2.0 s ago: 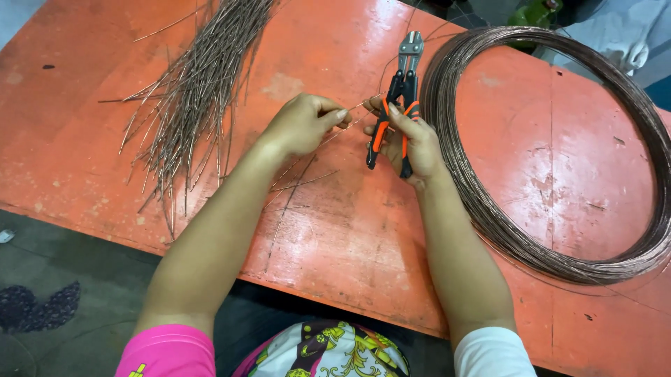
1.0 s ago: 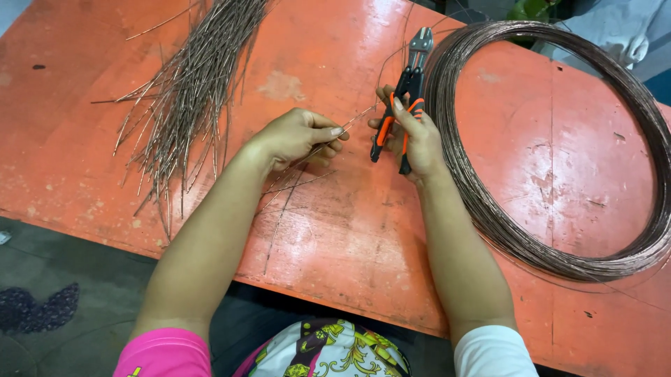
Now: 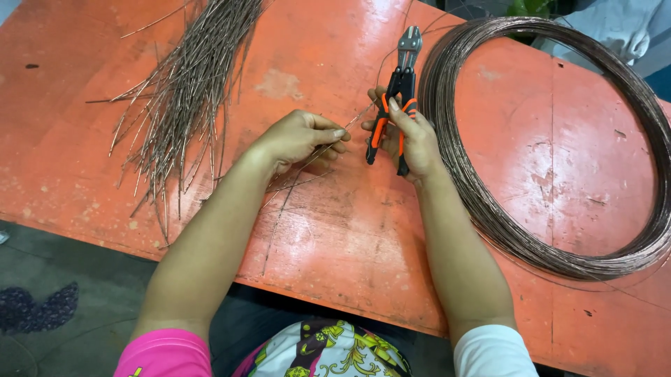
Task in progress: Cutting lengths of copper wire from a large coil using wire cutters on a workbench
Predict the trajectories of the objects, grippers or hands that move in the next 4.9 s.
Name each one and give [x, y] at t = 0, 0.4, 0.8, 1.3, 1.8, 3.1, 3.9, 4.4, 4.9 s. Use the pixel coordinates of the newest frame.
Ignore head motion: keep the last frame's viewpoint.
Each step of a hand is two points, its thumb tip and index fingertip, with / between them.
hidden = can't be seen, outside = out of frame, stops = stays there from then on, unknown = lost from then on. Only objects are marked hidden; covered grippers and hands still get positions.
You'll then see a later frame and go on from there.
orange and black wire cutters: [398, 96] [410, 92] [373, 101] [362, 105] [357, 111] [347, 124] [338, 129] [306, 119] [231, 106]
short straight copper wire piece: [338, 132] [328, 81] [319, 84] [315, 96] [308, 103] [330, 70] [132, 33] [132, 46] hidden
left hand: [343, 134]/[345, 135] [314, 103]/[320, 100] [299, 106]/[307, 103] [297, 115]/[306, 111] [290, 118]/[299, 117] [335, 78]/[334, 81] [176, 44]/[171, 51] [142, 63]/[144, 57] [102, 61]/[98, 50]
right hand: [390, 102]/[378, 92] [393, 110]/[389, 93] [368, 130]/[369, 114] [362, 138]/[360, 119] [359, 146]/[361, 126] [369, 152]/[367, 143] [348, 155]/[354, 122] [322, 143]/[321, 99] [252, 129]/[243, 87]

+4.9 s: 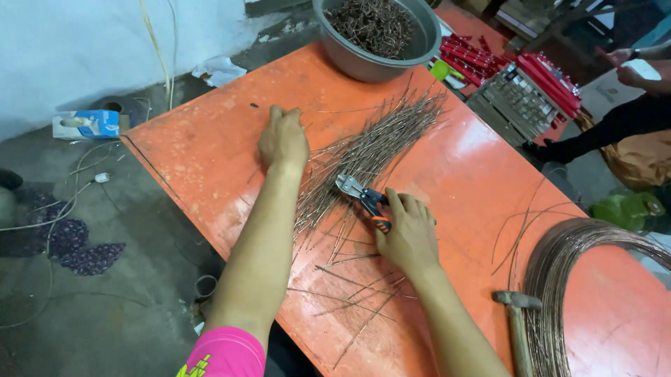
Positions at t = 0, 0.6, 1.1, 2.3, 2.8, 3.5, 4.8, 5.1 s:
orange and black wire cutters: [369, 200] [394, 274] [408, 222] [504, 304] [515, 334] [511, 328] [493, 342] [493, 342]
short straight copper wire piece: hidden hidden hidden [463, 243] [450, 259] [452, 236] [460, 285] [457, 281]
small bunch of cut copper wires: [356, 281] [357, 287] [345, 246] [372, 217] stops
left hand: [300, 127]/[300, 117] [350, 152]/[340, 147] [373, 169]/[365, 155] [464, 257]/[467, 254] [493, 267]/[480, 264] [458, 241]/[444, 236] [451, 301]/[450, 293] [458, 296]/[453, 293]
right hand: [376, 226]/[388, 191] [385, 311]/[397, 252] [389, 241]/[409, 201] [465, 313]/[497, 300] [472, 341]/[506, 319] [468, 335]/[493, 320] [490, 317]/[500, 311] [517, 324]/[532, 329]

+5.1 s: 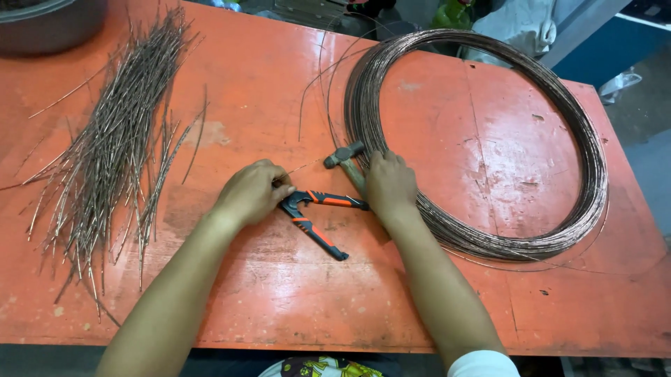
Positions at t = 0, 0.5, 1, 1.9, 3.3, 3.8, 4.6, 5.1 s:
short straight copper wire piece: [281, 177] [340, 154] [334, 155] [194, 114] [149, 117] [197, 125] [207, 139] [214, 141]
long curved copper wire strand: [498, 269] [499, 259] [483, 214] [316, 221] [316, 267] [270, 274] [265, 267] [258, 264]
left hand: [288, 188]/[287, 188] [347, 163]/[347, 144] [336, 162]/[338, 149] [195, 111]/[217, 116] [146, 114]/[166, 104] [200, 120]/[217, 120] [203, 128]/[218, 122] [208, 129]/[223, 124]
right hand: [363, 172]/[375, 167] [362, 168]/[376, 162] [394, 165]/[394, 163] [303, 208]/[303, 208] [324, 267]/[334, 274] [273, 264]/[274, 275] [275, 264]/[273, 263] [270, 258]/[267, 259]

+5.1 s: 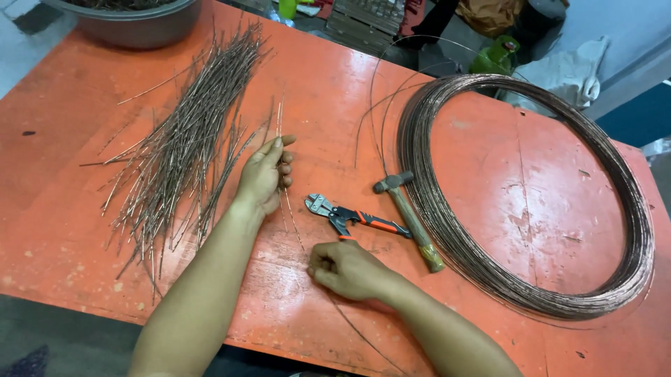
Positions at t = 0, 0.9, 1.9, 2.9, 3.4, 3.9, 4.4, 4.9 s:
orange and black wire cutters: [347, 218] [347, 218] [352, 203] [332, 214] [327, 219] [322, 225] [317, 225] [317, 224]
short straight copper wire piece: [280, 152] [269, 147] stops
long curved copper wire strand: [318, 278] [320, 292] [306, 287] [311, 296] [313, 298] [308, 299] stops
left hand: [278, 140]/[291, 137] [264, 134]/[280, 135] stops
right hand: [318, 272]/[314, 272] [321, 293]/[322, 291] [369, 222]/[378, 211] [363, 228]/[340, 202] [354, 234]/[341, 210] [345, 240]/[339, 220] [339, 238]/[332, 217] [341, 233]/[329, 209]

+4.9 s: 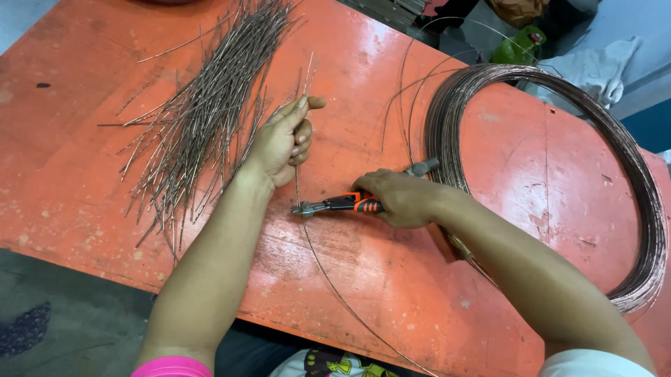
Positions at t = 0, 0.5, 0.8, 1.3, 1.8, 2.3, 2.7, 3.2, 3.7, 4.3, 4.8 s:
orange and black wire cutters: [341, 203] [347, 200] [364, 168] [387, 118] [384, 123] [385, 130] [384, 131] [385, 123] [379, 113] [362, 185] [351, 191]
short straight copper wire piece: [302, 121] [291, 124] [290, 131] [332, 146] [340, 153] [339, 160] [337, 161] [333, 155] [319, 140] [281, 130] [285, 131]
long curved copper wire strand: [328, 279] [333, 273] [346, 253] [357, 219] [348, 224] [343, 235] [342, 240] [337, 239] [350, 269] [359, 264] [360, 270]
left hand: [303, 101]/[321, 101] [291, 96]/[304, 92] [289, 105]/[300, 101] [336, 129]/[348, 130] [340, 142]/[356, 143] [340, 145]/[355, 149] [337, 149]/[351, 153] [333, 142]/[348, 148] [318, 128]/[333, 130] [276, 104]/[292, 97] [280, 104]/[295, 98]
right hand: [370, 215]/[357, 189] [376, 213]/[364, 195] [388, 191]/[381, 170] [401, 149]/[399, 131] [397, 148]/[396, 137] [400, 155]/[397, 143] [397, 156]/[396, 149] [401, 144]/[399, 125] [391, 149]/[400, 148] [390, 195]/[376, 176] [377, 200]/[363, 185]

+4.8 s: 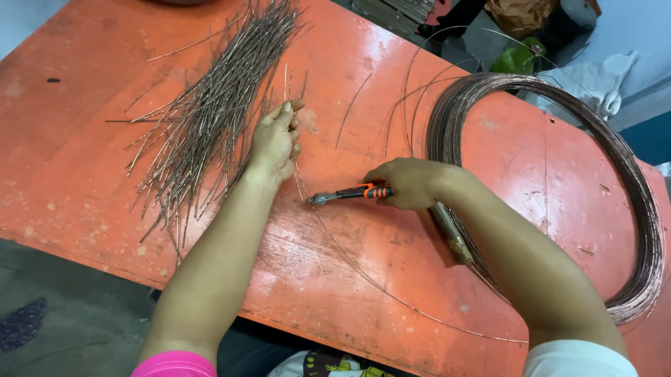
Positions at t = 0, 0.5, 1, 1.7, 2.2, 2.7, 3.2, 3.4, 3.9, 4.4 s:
orange and black wire cutters: [353, 193] [351, 196] [382, 137] [375, 133] [376, 144] [370, 144] [396, 190] [417, 222] [439, 249] [462, 268]
short straight copper wire piece: [289, 132] [292, 131] [314, 149] [345, 180] [343, 185] [339, 185] [342, 176] [338, 168] [343, 177] [366, 190]
long curved copper wire strand: [360, 271] [358, 271] [372, 188] [369, 197] [366, 220] [366, 222] [398, 236] [400, 239] [435, 276] [463, 282]
left hand: [285, 106]/[300, 100] [289, 104]/[304, 99] [312, 123]/[322, 120] [339, 157]/[356, 159] [340, 168]/[355, 172] [337, 167]/[351, 172] [333, 157]/[346, 164] [328, 158]/[340, 160] [333, 158]/[344, 162] [357, 172]/[366, 177]
right hand: [379, 202]/[365, 187] [379, 208]/[365, 190] [404, 162]/[400, 137] [395, 157]/[388, 138] [393, 167]/[386, 144] [383, 167]/[382, 153] [405, 208]/[419, 194] [432, 263]/[434, 228] [460, 291]/[454, 260] [491, 302]/[480, 278]

